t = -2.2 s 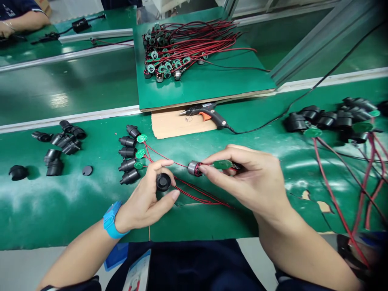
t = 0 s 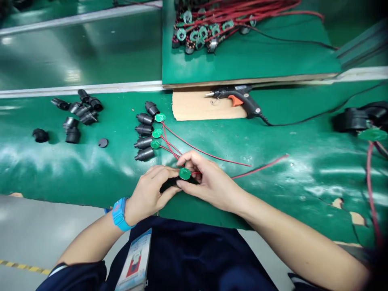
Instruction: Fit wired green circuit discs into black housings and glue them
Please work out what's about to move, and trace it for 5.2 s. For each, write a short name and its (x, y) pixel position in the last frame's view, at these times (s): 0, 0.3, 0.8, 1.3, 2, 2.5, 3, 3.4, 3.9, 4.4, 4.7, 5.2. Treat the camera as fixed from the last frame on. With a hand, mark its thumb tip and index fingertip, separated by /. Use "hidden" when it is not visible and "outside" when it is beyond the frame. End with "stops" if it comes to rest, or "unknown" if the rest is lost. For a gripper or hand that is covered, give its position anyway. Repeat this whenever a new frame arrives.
black plastic housing: (172, 183) (138, 164) stops
green circuit disc with coil and red wire: (184, 174) (152, 159) stops
black plastic housing: (89, 118) (89, 118) (91, 120) (90, 115) (165, 156) (196, 179) (187, 164) (191, 166) (195, 170) (203, 172) (177, 192) (184, 181)
green circuit disc with coil and red wire: hidden hidden (216, 24) (211, 30) (219, 133) (292, 169) (300, 165) (307, 162) (269, 163) (241, 163) (198, 188) (214, 170)
left hand: (177, 188)/(180, 177) (146, 166)/(139, 151) (95, 125)/(89, 118) (79, 103)/(90, 106) (180, 138)/(190, 138) (214, 172)/(221, 165) (218, 181)/(202, 162) (208, 180)/(203, 153) (207, 175)/(212, 163) (214, 183)/(213, 165) (183, 198)/(184, 184) (191, 180)/(196, 170)
right hand: (180, 183)/(179, 167) (179, 178)/(175, 161) (235, 70)/(231, 67) (209, 53)/(207, 43) (206, 152)/(189, 114) (222, 172)/(221, 167) (215, 173)/(210, 168) (237, 158)/(235, 153) (216, 168)/(211, 165) (231, 168)/(216, 159) (203, 196)/(183, 178) (193, 187)/(190, 167)

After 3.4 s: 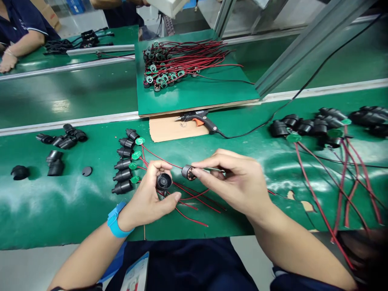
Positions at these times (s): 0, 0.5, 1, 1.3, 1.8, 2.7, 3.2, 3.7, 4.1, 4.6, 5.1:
black and orange hot glue gun: (199, 118) (199, 118) (199, 118) (199, 118) (199, 118) (199, 118) (203, 124) (206, 134) (191, 142) (194, 141) (198, 135)
black plastic housing: (164, 183) (169, 185) (175, 186) (158, 209) (160, 197) (155, 178) (149, 172) stops
green circuit disc with coil and red wire: (212, 171) (198, 173) (186, 175) (169, 201) (176, 183) (170, 167) (162, 163) stops
left hand: (179, 192)/(172, 170) (180, 188)/(181, 177) (185, 194)/(182, 179) (164, 214)/(162, 200) (167, 195)/(169, 185) (169, 175)/(168, 164) (164, 171)/(161, 161) (165, 171)/(158, 161) stops
right hand: (192, 171)/(190, 168) (181, 182)/(178, 179) (191, 179)/(180, 173) (178, 208)/(160, 194) (165, 201)/(163, 183) (183, 161)/(183, 158) (211, 136)/(211, 132) (195, 149)/(213, 141) (188, 153)/(193, 148) (194, 151)/(197, 144) (201, 146)/(208, 130)

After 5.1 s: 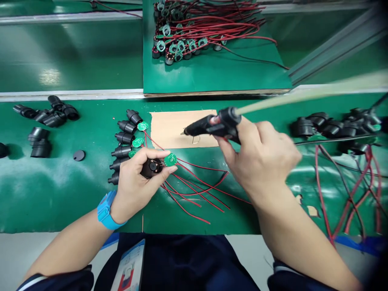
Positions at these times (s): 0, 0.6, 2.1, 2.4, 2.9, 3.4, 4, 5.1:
black and orange hot glue gun: (217, 125) (211, 123) (211, 123) (211, 123) (211, 123) (211, 120) (223, 136) (212, 143)
black plastic housing: (114, 178) (114, 178) (114, 178) (114, 178) (126, 177) (125, 182) (144, 177) (147, 178)
green circuit disc with coil and red wire: (134, 172) (134, 172) (134, 172) (134, 172) (135, 171) (135, 173) (159, 168) (162, 170)
black plastic housing: (152, 167) (159, 168) (165, 169) (170, 176) (252, 155) hidden hidden hidden
green circuit disc with coil and red wire: (170, 159) (176, 159) (169, 168) hidden hidden hidden hidden hidden
left hand: (172, 167)/(166, 156) (175, 171)/(170, 149) (173, 169)/(180, 158) (181, 181)/(182, 149) (127, 181)/(126, 173) (131, 184)/(129, 171) (165, 176)/(162, 160) (167, 178)/(159, 166)
right hand: (217, 139)/(230, 120) (185, 171)/(180, 167) (189, 183)/(182, 179) (192, 189)/(179, 173) (252, 163)/(263, 154) (213, 126)/(219, 123) (205, 150)/(224, 142) (211, 148)/(214, 138)

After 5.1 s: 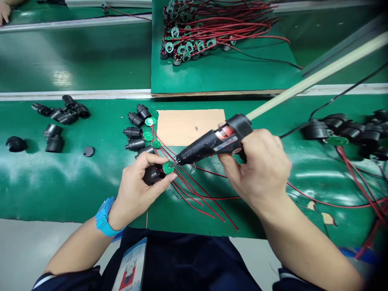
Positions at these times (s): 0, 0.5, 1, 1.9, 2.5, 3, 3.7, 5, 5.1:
black and orange hot glue gun: (219, 141) (214, 122) (214, 123) (214, 123) (214, 123) (211, 122) (218, 134) (214, 125) (216, 124)
black plastic housing: (153, 174) (155, 178) (168, 173) (169, 173) (161, 184) (150, 208) stops
green circuit disc with coil and red wire: (169, 167) (170, 171) (183, 165) (173, 172) hidden hidden hidden hidden hidden
black plastic housing: (144, 152) (144, 152) (144, 152) (144, 152) (144, 152) (147, 150) (145, 161) (141, 166) (142, 166)
green circuit disc with coil and red wire: (156, 145) (156, 145) (156, 145) (156, 145) (156, 145) (157, 144) (158, 151) (159, 159) (160, 159)
left hand: (173, 175)/(165, 163) (174, 178)/(165, 165) (175, 180)/(178, 155) (174, 179)/(180, 167) (163, 186)/(170, 183) (157, 160)/(147, 145) (161, 160)/(156, 147) (162, 166)/(156, 156) (163, 165)/(155, 156)
right hand: (218, 147)/(222, 137) (211, 140)/(224, 120) (186, 172)/(188, 173) (189, 183)/(177, 178) (200, 173)/(199, 161) (219, 130)/(222, 124) (201, 149)/(218, 137) (209, 139)/(219, 124) (210, 137)/(221, 124)

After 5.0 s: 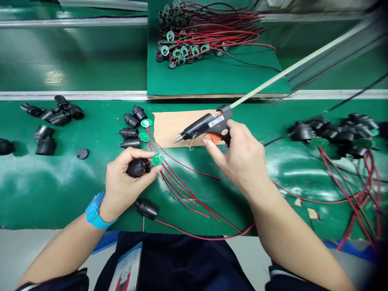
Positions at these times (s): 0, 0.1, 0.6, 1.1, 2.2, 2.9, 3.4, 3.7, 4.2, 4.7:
black and orange hot glue gun: (209, 126) (211, 126) (208, 128) (208, 128) (208, 128) (208, 128) (206, 127) (210, 121) (208, 136) (205, 138)
black plastic housing: (138, 167) (139, 168) (151, 171) (165, 168) (154, 175) (159, 186) (148, 197) stops
green circuit disc with coil and red wire: (156, 160) (157, 160) (167, 161) (167, 167) (155, 173) hidden hidden hidden hidden hidden
black plastic housing: (131, 143) (131, 143) (131, 143) (131, 143) (131, 143) (131, 143) (133, 144) (132, 151) (135, 169) (138, 169)
left hand: (159, 167)/(153, 158) (159, 166)/(152, 157) (169, 173)/(163, 149) (173, 176)/(175, 163) (156, 176)/(164, 175) (166, 187)/(167, 182) (139, 149)/(132, 140) (144, 153)/(138, 138) (155, 165)/(150, 154) (158, 168)/(154, 158)
right hand: (205, 140)/(214, 125) (206, 138)/(216, 126) (177, 170)/(175, 167) (187, 172)/(172, 169) (183, 190)/(182, 175) (185, 172)/(182, 171) (214, 133)/(215, 128) (216, 133)/(218, 121) (199, 146)/(208, 137) (202, 148)/(204, 137)

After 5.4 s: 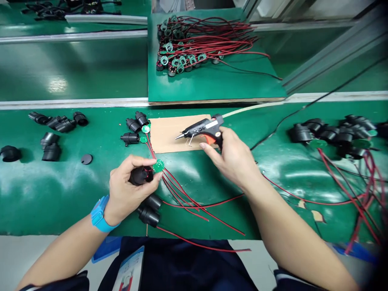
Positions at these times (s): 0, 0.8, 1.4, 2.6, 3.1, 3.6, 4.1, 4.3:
black plastic housing: (141, 175) (162, 178) (164, 174) (161, 177) (163, 177) (157, 174) (140, 190) (140, 190)
green circuit disc with coil and red wire: (158, 166) (172, 167) (166, 173) (162, 176) (163, 176) hidden hidden hidden
left hand: (159, 172)/(154, 163) (175, 184)/(175, 166) (172, 180)/(176, 169) (163, 175)/(170, 177) (163, 191)/(170, 178) (160, 183)/(168, 172) (134, 145)/(131, 133) (133, 148)/(130, 138)
right hand: (202, 144)/(212, 127) (187, 171)/(183, 170) (184, 185)/(173, 176) (175, 181)/(172, 182) (172, 181)/(167, 174) (172, 186)/(165, 169) (206, 139)/(211, 131) (207, 139)/(209, 131)

